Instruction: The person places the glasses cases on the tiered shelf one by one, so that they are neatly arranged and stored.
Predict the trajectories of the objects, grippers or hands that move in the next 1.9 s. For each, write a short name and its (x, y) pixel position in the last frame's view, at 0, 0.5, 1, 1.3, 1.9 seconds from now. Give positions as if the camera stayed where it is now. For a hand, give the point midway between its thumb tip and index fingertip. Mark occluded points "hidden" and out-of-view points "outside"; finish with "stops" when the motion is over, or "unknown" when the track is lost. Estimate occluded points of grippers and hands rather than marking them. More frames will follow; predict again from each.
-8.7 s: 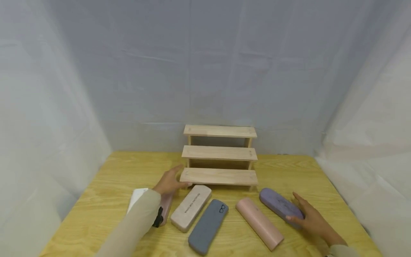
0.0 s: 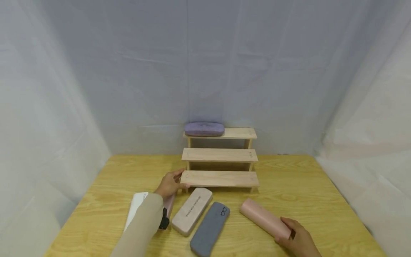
salmon pink tube-shaped glasses case: (266, 220) (267, 218) (267, 217) (266, 217) (264, 181)
right hand: (270, 224) (272, 221) (273, 220) (274, 217) (273, 184)

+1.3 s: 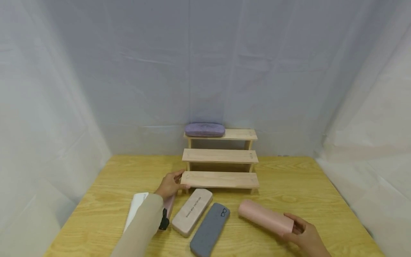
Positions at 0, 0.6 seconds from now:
salmon pink tube-shaped glasses case: (266, 218) (264, 182)
right hand: (274, 218) (273, 185)

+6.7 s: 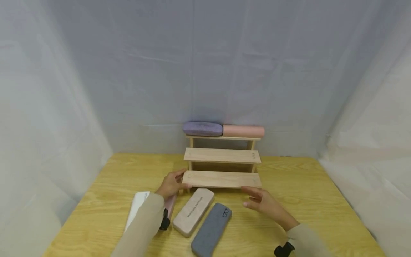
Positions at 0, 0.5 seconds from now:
right hand: (236, 191) (214, 209)

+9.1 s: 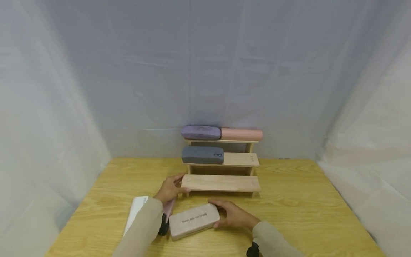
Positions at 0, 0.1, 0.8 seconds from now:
beige glasses case with lettering: (195, 221) (194, 221) (211, 218)
right hand: (205, 209) (205, 209) (221, 208)

